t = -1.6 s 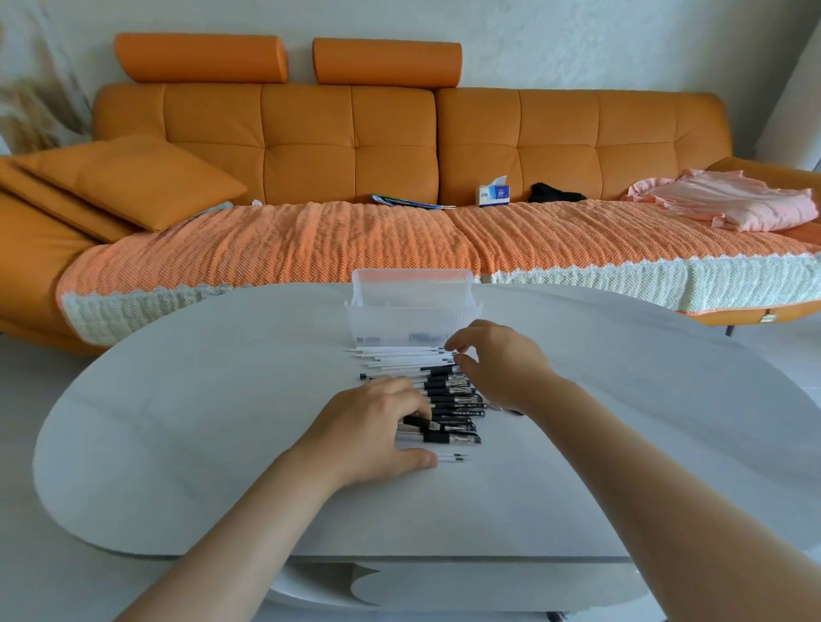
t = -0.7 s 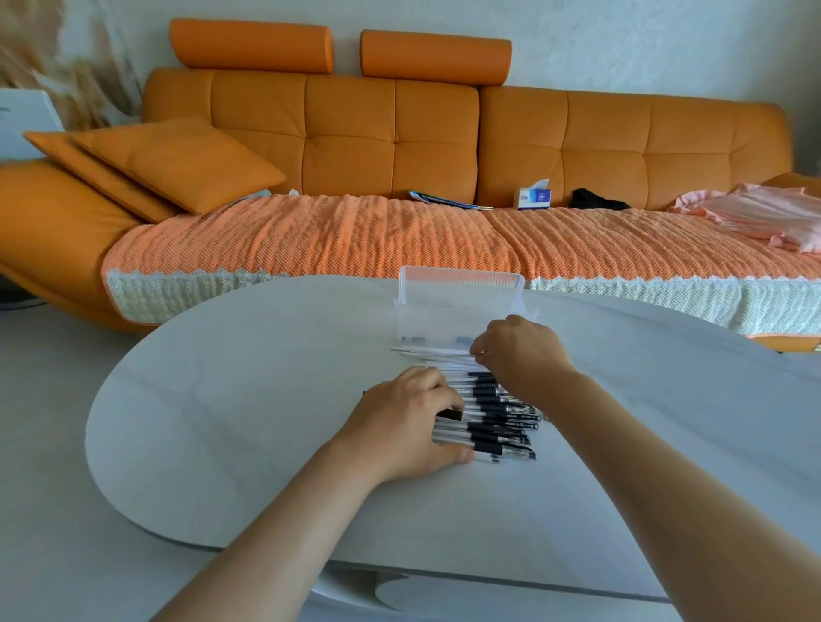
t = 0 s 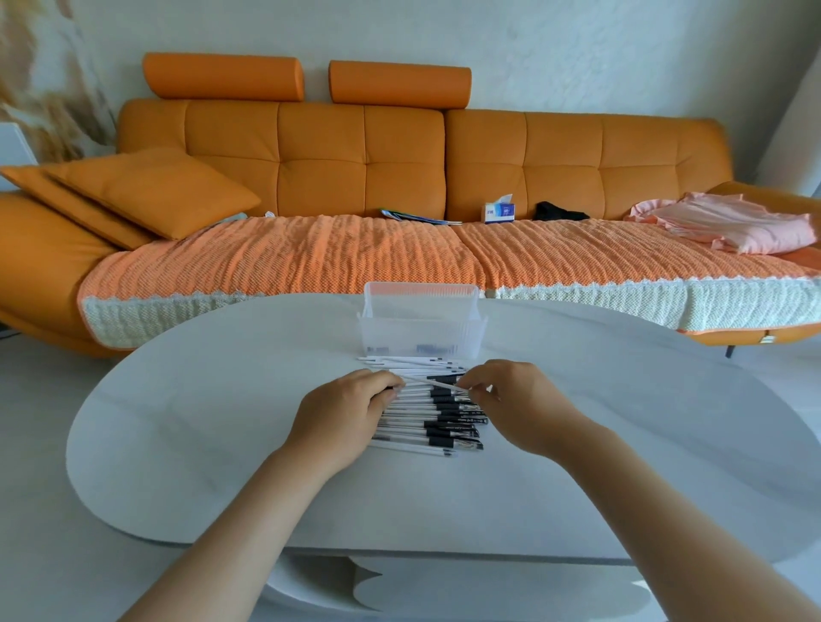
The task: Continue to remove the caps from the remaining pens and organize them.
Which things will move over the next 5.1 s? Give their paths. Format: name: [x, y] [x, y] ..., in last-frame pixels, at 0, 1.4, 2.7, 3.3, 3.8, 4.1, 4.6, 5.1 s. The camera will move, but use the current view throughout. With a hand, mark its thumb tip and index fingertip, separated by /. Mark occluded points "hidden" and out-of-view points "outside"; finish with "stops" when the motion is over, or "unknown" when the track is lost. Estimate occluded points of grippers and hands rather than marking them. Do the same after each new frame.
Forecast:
clear gel pen with black grip: [385, 390] [397, 401] [460, 403] [454, 399] [452, 401] [447, 400] stops
white pen refill: [434, 382] [436, 399] hidden hidden hidden hidden hidden hidden
small silver pen tip: hidden hidden hidden hidden [502, 411] [495, 413] [488, 395] [472, 397]
left hand: [393, 386]/[402, 385] [413, 396]/[425, 387] [480, 403]/[478, 404] [475, 396]/[473, 396] stops
right hand: [479, 384]/[457, 384] [462, 399]/[461, 400] [497, 401]/[491, 415] [503, 436]/[505, 432] [508, 398]/[498, 394] [495, 405]/[490, 403] [491, 397]/[490, 394] [475, 397]/[473, 393]

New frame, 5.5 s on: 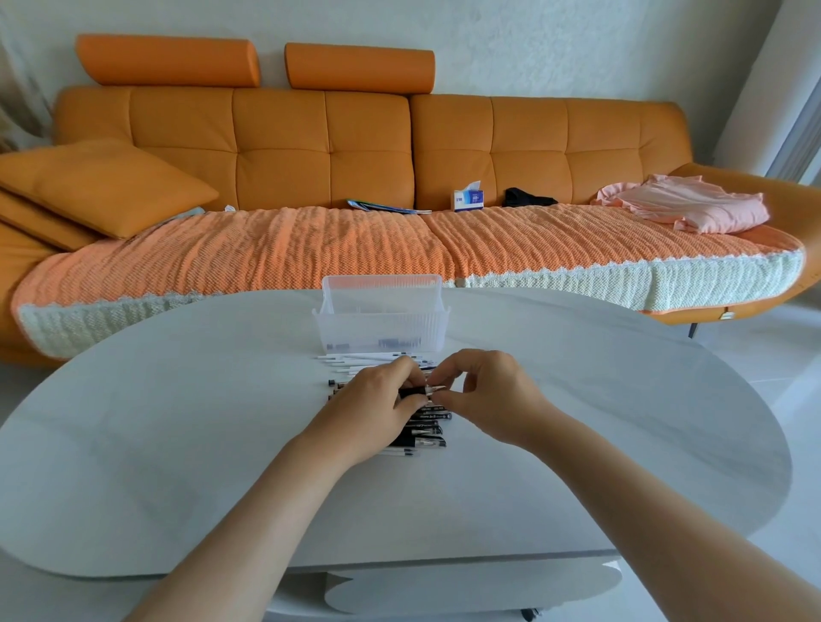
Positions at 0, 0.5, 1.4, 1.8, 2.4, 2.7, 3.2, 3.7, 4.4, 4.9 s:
clear gel pen with black grip: [408, 391] [413, 392] [420, 386] [424, 388] [428, 384] [431, 388] [431, 373] [413, 364] [389, 308] [385, 325]
clear pen cap with black clip: [466, 403] [466, 403] [466, 403] [466, 403] [472, 386] [462, 390] [449, 373] [446, 366] hidden hidden
left hand: [426, 396]/[423, 388] [431, 397]/[430, 390] [431, 390]/[435, 383] [434, 386]/[436, 381] [440, 384]/[438, 378] [445, 388]/[445, 383] [424, 378]/[433, 370] [406, 363]/[399, 363] [345, 341]/[340, 299] [356, 351]/[341, 300]
right hand: [435, 394]/[432, 387] [435, 394]/[439, 392] [446, 386]/[444, 384] [480, 386]/[469, 376] [475, 385]/[474, 380] [464, 389]/[464, 384] [451, 373]/[464, 393] [436, 365]/[423, 352] [406, 294]/[390, 303] [379, 322]/[381, 327]

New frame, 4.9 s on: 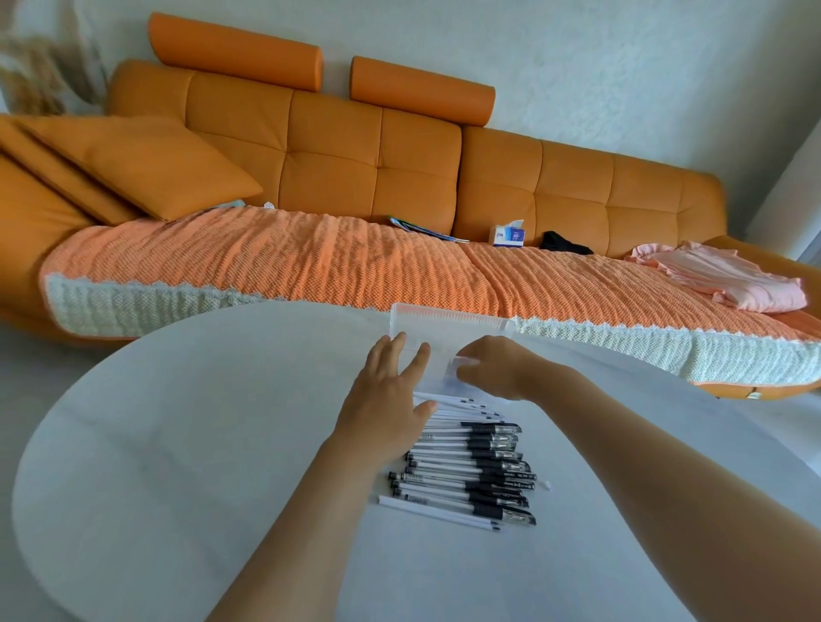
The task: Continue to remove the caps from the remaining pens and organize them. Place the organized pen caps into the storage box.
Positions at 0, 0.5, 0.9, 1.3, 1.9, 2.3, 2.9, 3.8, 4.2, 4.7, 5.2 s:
clear gel pen with black grip: [466, 370] [465, 393] stops
left hand: [437, 395]/[426, 336] [467, 409]/[473, 381] [498, 488]/[496, 479] [484, 523]/[475, 512] [486, 520]/[478, 511] [479, 519]/[475, 513] [479, 475]/[483, 472] [481, 497]/[489, 500] [480, 531]/[484, 524] [488, 514]/[496, 503] [468, 474]/[480, 460]
right hand: [459, 366]/[454, 368] [516, 396]/[492, 388] [544, 471]/[540, 469] [557, 471]/[544, 473] [515, 516]/[510, 515] [509, 515]/[502, 514] [519, 478]/[515, 481] [502, 506]/[507, 504] [516, 509]/[509, 502] [540, 463]/[532, 464] [511, 480]/[509, 457]

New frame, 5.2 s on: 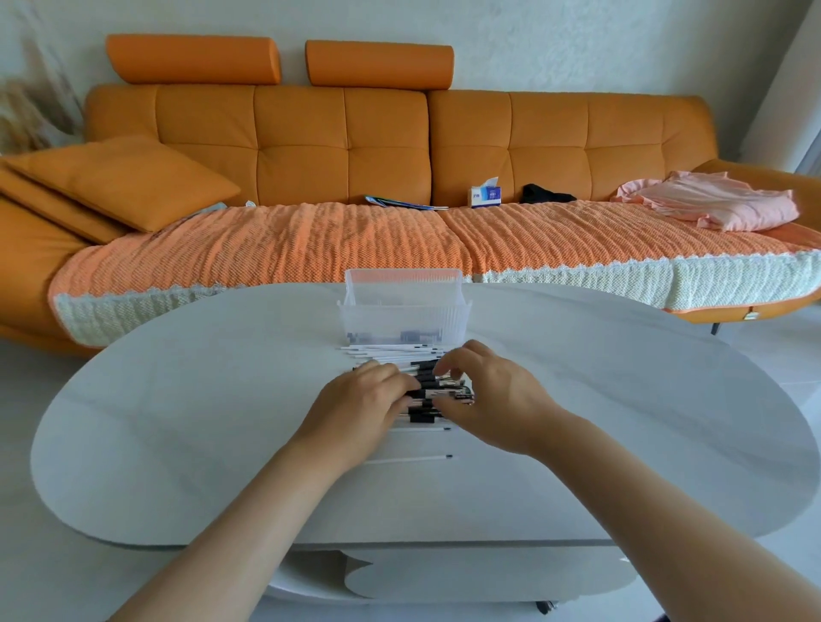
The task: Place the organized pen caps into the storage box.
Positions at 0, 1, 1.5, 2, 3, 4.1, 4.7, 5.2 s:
clear gel pen with black grip: [413, 394] [401, 390] [423, 387] [428, 387] [434, 383] [431, 387] [433, 388] [437, 390]
clear pen cap with black clip: hidden [432, 390] [452, 387] [464, 388] [484, 388] hidden hidden hidden
left hand: [405, 401]/[414, 387] [404, 390]/[409, 382] [423, 387]/[423, 379] [432, 391]/[434, 387] [439, 384]/[441, 374] [431, 380]/[434, 376] [433, 381]/[431, 384] [440, 384]/[430, 394]
right hand: [435, 398]/[436, 380] [424, 389]/[422, 362] [436, 391]/[434, 387] [441, 384]/[451, 400] [485, 383]/[479, 380] [443, 393]/[444, 370] [447, 383]/[445, 384] [449, 387]/[456, 382]

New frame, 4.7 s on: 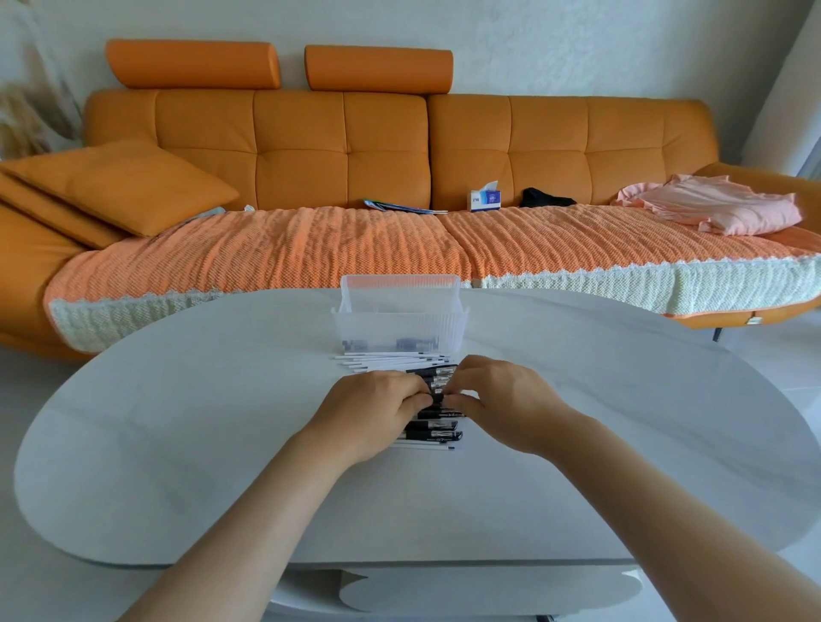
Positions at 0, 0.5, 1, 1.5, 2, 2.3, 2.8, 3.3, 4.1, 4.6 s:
clear gel pen with black grip: [428, 399] [432, 400] [418, 401] [389, 396] [360, 381] [395, 405] [404, 439] [413, 431] [370, 361] [362, 362]
small silver pen tip: hidden [447, 399] [439, 399] hidden hidden hidden [482, 412] [481, 416] [478, 422] [478, 422]
left hand: [428, 391]/[427, 394] [435, 395]/[426, 405] [432, 400]/[423, 395] [406, 399]/[394, 397] [368, 389]/[362, 385] [404, 416]/[401, 408] [412, 443]/[412, 439] [423, 444]/[426, 422] [372, 361]/[370, 362] [364, 360]/[364, 362]
right hand: [443, 394]/[441, 395] [445, 398]/[452, 393] [434, 396]/[432, 402] [435, 389]/[437, 399] [456, 393]/[456, 403] [445, 399]/[442, 402] [487, 417]/[483, 410] [476, 414]/[475, 415] [433, 344]/[419, 340] [428, 350]/[415, 353]

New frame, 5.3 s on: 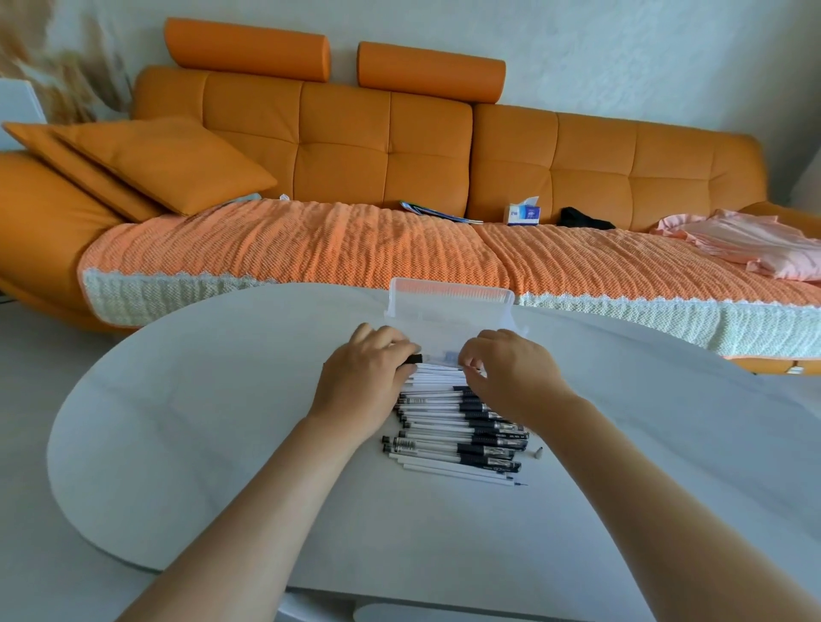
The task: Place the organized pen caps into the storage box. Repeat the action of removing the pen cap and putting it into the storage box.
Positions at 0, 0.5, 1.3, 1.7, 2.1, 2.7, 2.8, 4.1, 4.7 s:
clear gel pen with black grip: [412, 359] [419, 384] [418, 391] [425, 388] [424, 400] [427, 409] [432, 413] [513, 418] [500, 404]
white pen refill: [443, 363] [459, 392] [478, 392] [478, 392] [479, 400] [479, 416] [475, 417] hidden hidden
left hand: [411, 364]/[415, 351] [428, 383]/[433, 375] [434, 390]/[443, 372] [427, 390]/[442, 387] [440, 399]/[455, 387] [445, 410]/[457, 393] [452, 414]/[463, 396] [541, 413]/[540, 418] [515, 403]/[512, 407]
right hand: [469, 360]/[462, 364] [499, 398]/[475, 409] [526, 402]/[497, 400] [533, 403]/[507, 408] [528, 402]/[499, 398] [513, 413]/[508, 416] [502, 418]/[495, 420] [550, 418]/[546, 434] [563, 450]/[561, 453]

